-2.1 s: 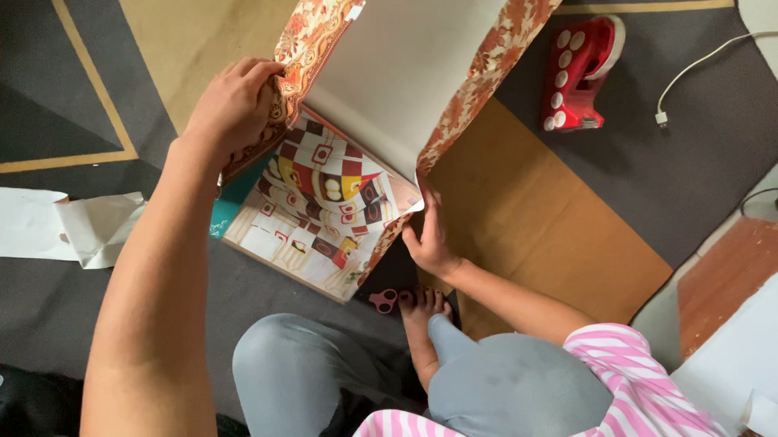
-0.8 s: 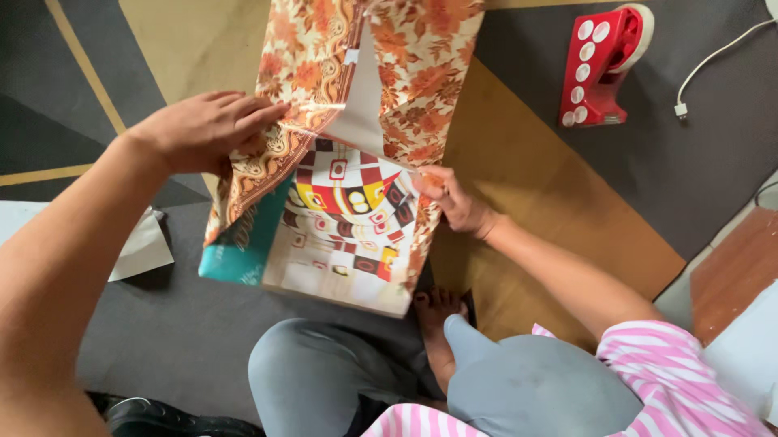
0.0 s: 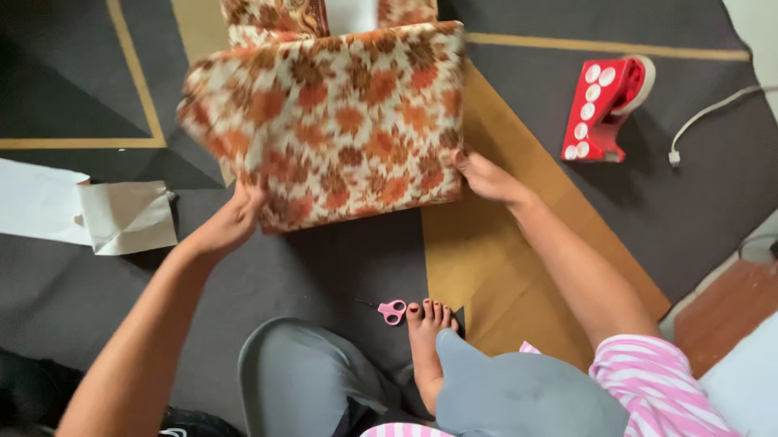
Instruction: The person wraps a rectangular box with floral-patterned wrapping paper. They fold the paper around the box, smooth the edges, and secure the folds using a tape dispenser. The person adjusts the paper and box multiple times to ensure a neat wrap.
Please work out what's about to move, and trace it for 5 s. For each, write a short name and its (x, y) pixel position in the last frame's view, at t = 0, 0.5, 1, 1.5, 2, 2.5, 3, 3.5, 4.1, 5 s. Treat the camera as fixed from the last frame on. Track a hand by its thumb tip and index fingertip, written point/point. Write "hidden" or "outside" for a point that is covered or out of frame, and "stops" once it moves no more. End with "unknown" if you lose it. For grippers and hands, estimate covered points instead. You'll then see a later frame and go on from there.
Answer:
teal bed sheet box: hidden hidden hidden hidden hidden hidden hidden (362, 92) (328, 169) (313, 179)
floral wrapping paper: (340, 121) (333, 112) (336, 111) (339, 127) (337, 126) (337, 112) (334, 104) (394, 67) (406, 83) (442, 122)
left hand: (261, 193)/(262, 162) (234, 141)/(205, 151) (246, 29)/(230, 12) (254, 108)/(263, 83) (260, 133)/(225, 90) (278, 156)/(243, 155) (287, 165)/(250, 161) (222, 97)/(269, 56) (278, 188)/(260, 180) (328, 241)/(317, 219)
right hand: (456, 157)/(438, 155) (441, 131)/(456, 140) (413, 15)/outside (431, 89)/(418, 51) (430, 83)/(437, 35) (423, 92)/(431, 88) (403, 87)/(415, 86) (459, 158)/(481, 105) (410, 227)/(400, 226) (427, 259)/(428, 258)

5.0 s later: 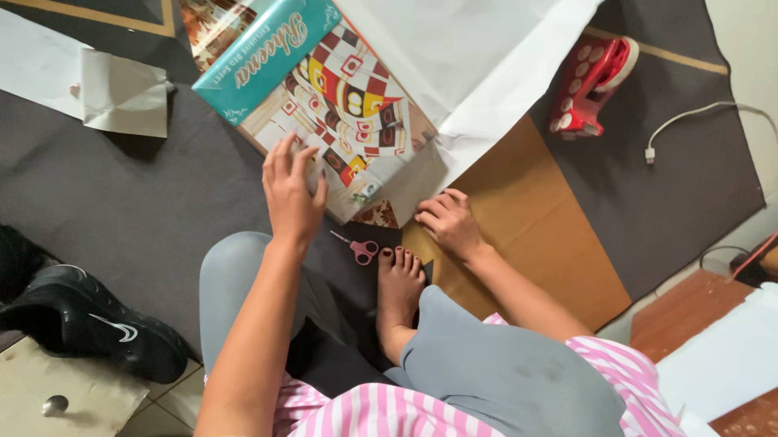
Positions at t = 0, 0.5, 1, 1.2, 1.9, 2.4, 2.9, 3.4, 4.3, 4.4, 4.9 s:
teal bed sheet box: (319, 109) (326, 92) (326, 92) (326, 92) (322, 93) hidden hidden hidden hidden hidden hidden
floral wrapping paper: (468, 79) (468, 73) (458, 36) (451, 28) (498, 98) (271, 137) (293, 115) (320, 75) (295, 57) (310, 65) (354, 35)
left hand: (324, 178)/(317, 150) (390, 237)/(390, 204) (394, 203)/(403, 183) (303, 154)/(276, 152) (303, 144)/(281, 152) (278, 186)/(296, 182) (290, 155)/(323, 155) (256, 162)/(298, 135) (370, 146)/(317, 114) (369, 120)/(308, 105) (334, 84)/(316, 85)
right hand: (420, 220)/(421, 218) (495, 146)/(511, 143) (575, 12)/(571, 18) (581, 10)/(582, 13) (486, 197)/(491, 179) (383, 255)/(368, 261) (461, 36)/(454, 6) (360, 100)/(342, 59) outside outside outside

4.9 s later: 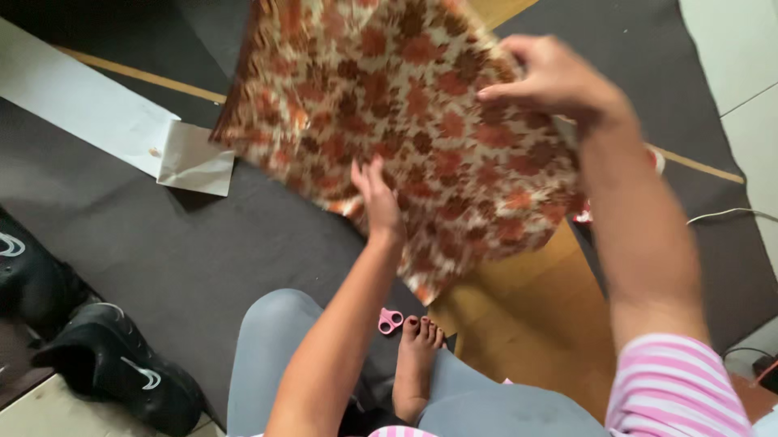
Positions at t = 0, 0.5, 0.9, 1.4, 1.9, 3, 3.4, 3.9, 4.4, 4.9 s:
floral wrapping paper: (395, 127) (443, 106) (410, 204) (427, 136) (397, 159) (400, 155) (395, 156) (403, 185) (404, 181) (394, 187)
left hand: (373, 163)/(356, 161) (214, 43)/(292, 24) (232, 97)/(271, 102) outside (215, 64)/(213, 31) (338, 84)/(362, 58) (372, 74)/(336, 30) (386, 113)/(375, 112) (382, 177)/(392, 164) (332, 183)/(336, 151)
right hand: (490, 99)/(493, 74) (495, 142)/(490, 140) (461, 254)/(465, 262) (545, 179)/(556, 188) (427, 236)/(421, 231) (406, 132)/(402, 106) (402, 153)/(400, 127) (400, 155)/(402, 134) (500, 153)/(485, 154) (483, 156)/(482, 154)

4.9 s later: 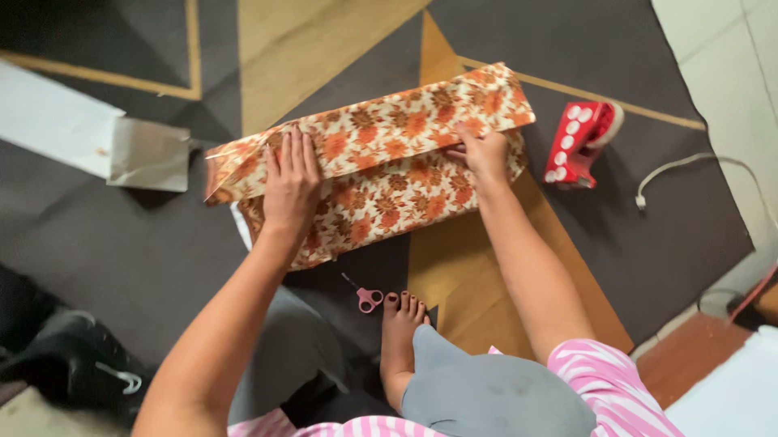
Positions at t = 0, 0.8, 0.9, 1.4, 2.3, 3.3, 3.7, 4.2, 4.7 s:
floral wrapping paper: (371, 164) (372, 167) (373, 167) (379, 161) (376, 131) (376, 155) stops
left hand: (306, 167)/(305, 133) (358, 157)/(375, 131) (359, 157)/(373, 134) (355, 131)/(364, 121) (343, 15)/(341, 16) (370, 152)/(378, 134) (360, 183)/(377, 148) (379, 177)/(389, 147) (382, 177)/(395, 147)
right hand: (459, 122)/(459, 121) (457, 123)/(458, 122) (457, 124)/(457, 122) (411, 184)/(428, 162) (358, 108)/(366, 109) (490, 107)/(489, 109) (493, 121)/(493, 122) (431, 161)/(429, 136) (573, 153)/(574, 153)

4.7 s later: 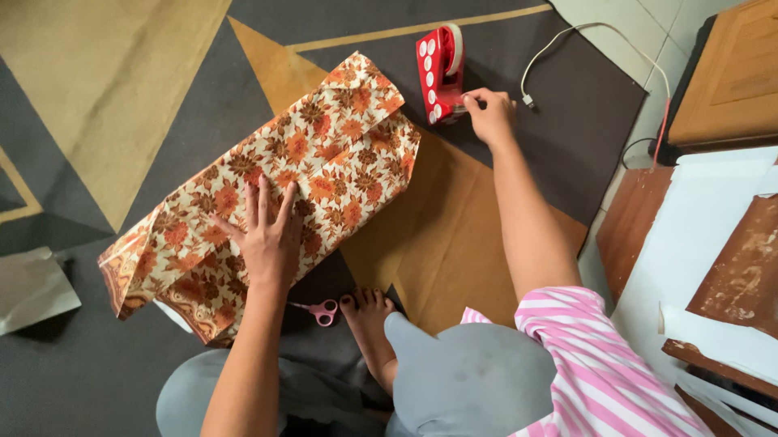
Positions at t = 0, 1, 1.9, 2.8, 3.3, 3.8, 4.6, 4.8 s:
floral wrapping paper: (270, 200) (270, 201) (270, 200) (260, 210) (257, 213) (259, 214) (266, 203) (267, 204)
clear tape strip: (461, 104) (460, 111) (448, 143) (289, 214) (292, 201) (292, 208) (279, 199) (280, 199)
left hand: (295, 216)/(290, 182) (299, 216)/(291, 185) (295, 218)/(289, 186) (280, 212)/(288, 214) (281, 211)/(285, 210) (283, 212)/(287, 209) (279, 224)/(270, 207) (281, 224)/(269, 208)
right hand: (468, 96)/(470, 95) (467, 114)/(467, 115) (447, 137)/(458, 134) (319, 206)/(303, 196) (314, 202)/(307, 187) (302, 209)/(301, 207) (288, 197)/(295, 191) (289, 194)/(296, 189)

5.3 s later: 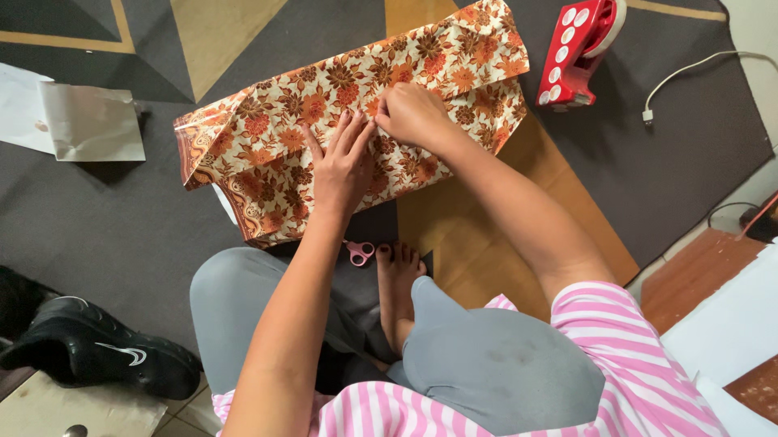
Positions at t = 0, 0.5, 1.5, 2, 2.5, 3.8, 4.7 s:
floral wrapping paper: (356, 121) (354, 123) (360, 115) (364, 113) (365, 111) (362, 100) (360, 107)
clear tape strip: hidden hidden (577, 78) (569, 94) (564, 102) (483, 68) (471, 72)
left hand: (364, 149)/(371, 121) (369, 149)/(374, 119) (401, 156)/(371, 108) (402, 155)/(372, 110) (402, 156)/(371, 109) (417, 132)/(472, 70) (457, 90)/(460, 81)
right hand: (380, 116)/(387, 119) (470, 85)/(467, 77) (581, 83)/(579, 86) (567, 99)/(571, 100) (566, 102)/(566, 100) (493, 83)/(495, 56) (484, 79)/(487, 56)

